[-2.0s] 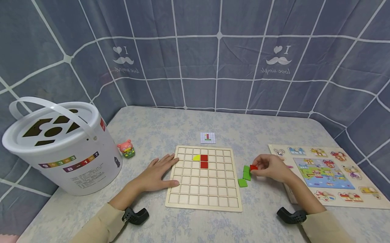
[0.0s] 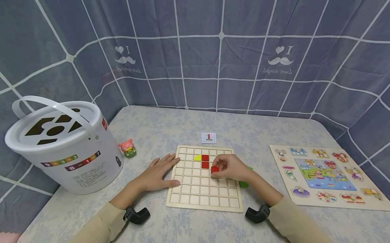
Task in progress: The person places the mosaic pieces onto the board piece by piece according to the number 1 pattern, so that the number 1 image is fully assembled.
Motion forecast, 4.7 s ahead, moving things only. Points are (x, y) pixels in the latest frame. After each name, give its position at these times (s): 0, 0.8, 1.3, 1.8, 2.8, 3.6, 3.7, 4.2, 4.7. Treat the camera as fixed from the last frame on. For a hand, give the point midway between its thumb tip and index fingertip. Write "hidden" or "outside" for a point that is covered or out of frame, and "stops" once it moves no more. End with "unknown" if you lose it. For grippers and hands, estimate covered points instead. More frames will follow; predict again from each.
red square tile: (215, 169) (205, 171) stops
right hand: (210, 173) (201, 174) (200, 174) (200, 175) (200, 175) (204, 175) (206, 174) (216, 173) (225, 172)

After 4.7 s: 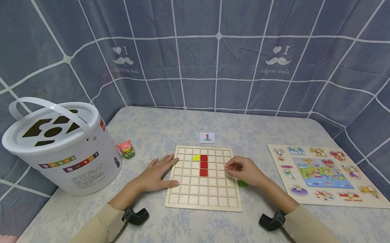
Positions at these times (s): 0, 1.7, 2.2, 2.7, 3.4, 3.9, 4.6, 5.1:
green square tile: hidden (247, 169) (247, 170) (246, 170) (239, 171) (231, 172) (218, 174) (209, 175)
right hand: (224, 171) (245, 170) (246, 170) (244, 168) (237, 170) (227, 171) (215, 173) (206, 176)

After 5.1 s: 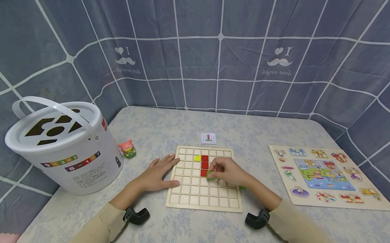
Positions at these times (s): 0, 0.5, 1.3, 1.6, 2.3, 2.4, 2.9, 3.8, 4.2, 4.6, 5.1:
green square tile: (210, 175) (200, 177) (195, 179) stops
right hand: (207, 176) (197, 178) (192, 180) (192, 181) (192, 180) (192, 180) (192, 180) (193, 179) (202, 178) (211, 175) (226, 173)

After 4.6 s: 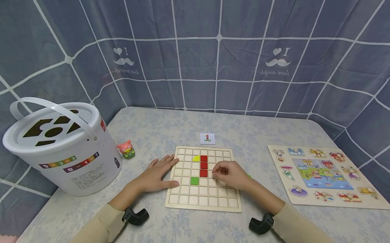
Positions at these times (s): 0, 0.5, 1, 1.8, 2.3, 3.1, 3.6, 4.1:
right hand: (211, 176) (225, 173) (234, 172) (244, 175) (243, 179) (244, 179) (244, 177) (242, 175)

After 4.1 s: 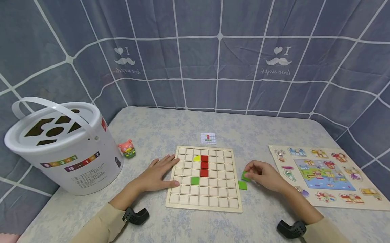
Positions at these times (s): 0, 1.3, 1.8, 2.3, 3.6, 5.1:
green square tile: (246, 176) (226, 175) (217, 175) (208, 178) (204, 181) (204, 181)
right hand: (243, 175) (222, 173) (213, 175) (205, 177) (200, 182) (199, 184)

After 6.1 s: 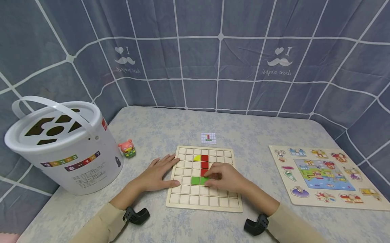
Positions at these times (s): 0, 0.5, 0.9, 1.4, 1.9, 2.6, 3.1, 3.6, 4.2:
right hand: (202, 182) (212, 179) (220, 177) (227, 174) (235, 174) (238, 182) (239, 186) (239, 186) (239, 182)

